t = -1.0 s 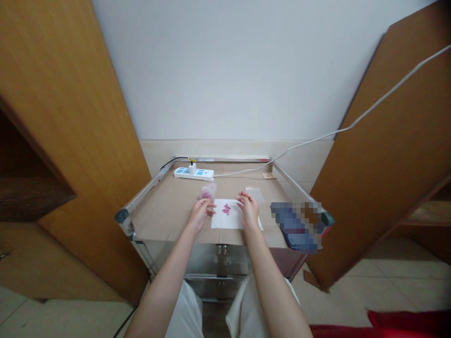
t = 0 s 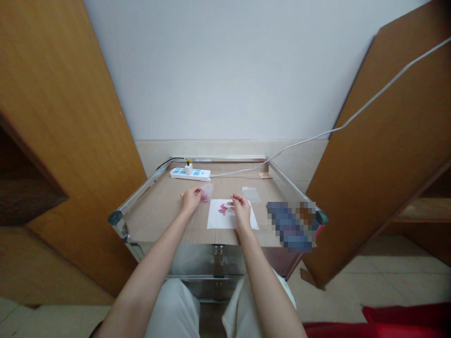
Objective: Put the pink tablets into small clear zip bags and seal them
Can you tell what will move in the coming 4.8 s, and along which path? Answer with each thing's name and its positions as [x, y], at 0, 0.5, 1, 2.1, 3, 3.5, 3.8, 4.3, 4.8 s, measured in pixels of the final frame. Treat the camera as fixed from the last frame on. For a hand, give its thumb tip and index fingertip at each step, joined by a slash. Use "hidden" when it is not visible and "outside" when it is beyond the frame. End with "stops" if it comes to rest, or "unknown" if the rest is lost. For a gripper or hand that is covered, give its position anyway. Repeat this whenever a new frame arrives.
small clear zip bag: [206, 192] [205, 191] [205, 191] [202, 185] [208, 200] [208, 203] [208, 204] [209, 204] [210, 207]
left hand: [201, 192]/[202, 192] [203, 191]/[202, 191] [207, 193]/[204, 192] [196, 178]/[194, 178] [205, 204]/[204, 196] [213, 202]/[211, 203] [212, 204]/[211, 204] [211, 208]/[208, 210] [211, 205]/[209, 208]
right hand: [233, 197]/[234, 196] [233, 197]/[234, 196] [233, 198]/[234, 196] [233, 198]/[234, 196] [218, 204]/[217, 201] [215, 206]/[212, 201] [216, 206]/[213, 204] [220, 209]/[219, 211] [221, 210]/[215, 207]

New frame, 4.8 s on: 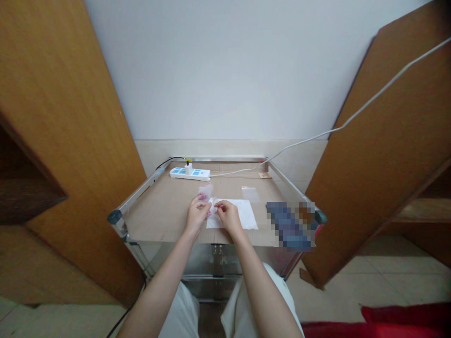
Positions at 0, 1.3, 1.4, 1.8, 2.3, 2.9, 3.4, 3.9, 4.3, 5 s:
left hand: [210, 204]/[209, 208] [217, 214]/[220, 207] [215, 212]/[217, 204] [214, 210]/[217, 201] [211, 206]/[213, 204] [215, 207]/[215, 200] [222, 209]/[218, 198] [218, 210]/[215, 198] [217, 209]/[213, 197] [215, 208]/[211, 195]
right hand: [220, 209]/[214, 207] [221, 196]/[219, 197] [221, 198]/[219, 198] [219, 201]/[216, 203] [219, 201]/[217, 199] [230, 191]/[224, 193] [230, 192]/[222, 196] [233, 192]/[223, 193] [232, 192]/[223, 194] [226, 198]/[224, 195]

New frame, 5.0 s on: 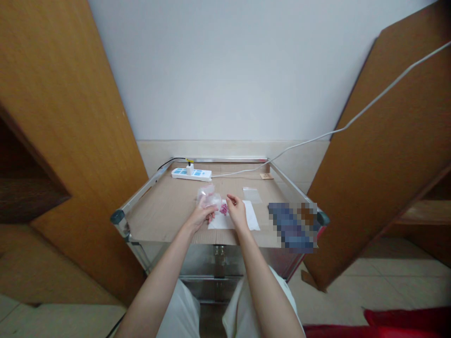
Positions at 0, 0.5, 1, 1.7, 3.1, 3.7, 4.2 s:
small clear zip bag: [214, 200] [212, 198] [213, 197] [220, 210] stops
left hand: [217, 208]/[213, 195] [218, 209]/[218, 208] [216, 207]/[213, 196] [211, 201]/[214, 202] [215, 206]/[215, 205] stops
right hand: [228, 198]/[226, 196] [221, 203]/[221, 204] [221, 203]/[222, 205] [228, 199]/[227, 202] [221, 205]/[218, 206] stops

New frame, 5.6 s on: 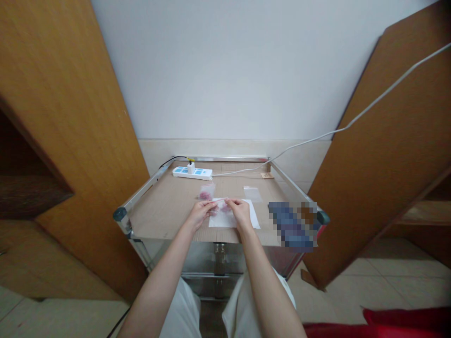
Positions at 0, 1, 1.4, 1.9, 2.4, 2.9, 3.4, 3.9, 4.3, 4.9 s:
small clear zip bag: [221, 207] [223, 207] [223, 204] [221, 200] [249, 189] [250, 192] stops
left hand: [217, 204]/[217, 204] [215, 203]/[217, 205] [217, 206]/[219, 204] [215, 204]/[215, 199] [212, 202]/[214, 201] [212, 202]/[215, 201] [213, 202]/[215, 202] [213, 202]/[215, 202] [205, 192]/[204, 191] [208, 195]/[209, 183]
right hand: [227, 200]/[226, 203] [231, 197]/[229, 199] [234, 196]/[230, 196] [225, 202]/[224, 197] [249, 183]/[249, 179] [254, 192]/[254, 187] [247, 186]/[248, 179] [235, 194]/[234, 190] [232, 200]/[231, 196] [233, 200]/[231, 196]

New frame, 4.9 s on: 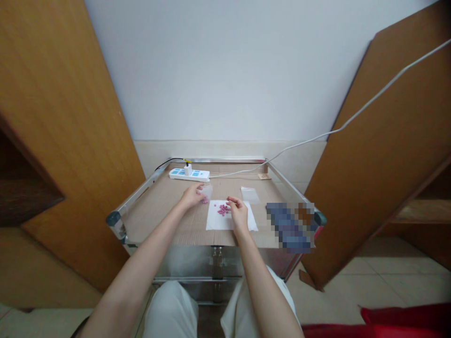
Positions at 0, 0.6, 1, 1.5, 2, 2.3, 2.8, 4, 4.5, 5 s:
clear zip bag with pink tablets: [205, 192] [203, 189] [201, 184] [209, 199] [207, 205] stops
left hand: [204, 197]/[205, 185] [198, 188]/[199, 187] [195, 182]/[192, 182] [201, 196]/[198, 195] [202, 204]/[195, 197] [205, 207]/[205, 205] [210, 208]/[210, 209] stops
right hand: [230, 202]/[229, 198] [230, 202]/[228, 199] [230, 202]/[229, 199] [227, 198]/[224, 199] [220, 205]/[219, 204] [218, 207]/[216, 207] [213, 209]/[211, 211] stops

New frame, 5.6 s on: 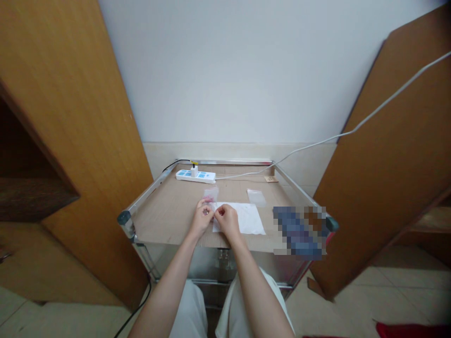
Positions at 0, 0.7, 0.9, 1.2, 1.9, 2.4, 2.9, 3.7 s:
left hand: [213, 211]/[212, 215] [213, 208]/[213, 215] [210, 205]/[210, 210] [208, 204]/[209, 205] [204, 203]/[204, 203] [219, 213]/[222, 213] [214, 213]/[218, 216] [213, 213]/[214, 202]
right hand: [219, 211]/[218, 214] [224, 212]/[217, 208] [225, 212]/[219, 208] [225, 211]/[221, 207] [222, 205]/[223, 203] [222, 200]/[223, 200] [220, 202]/[217, 202] [222, 206]/[218, 203]

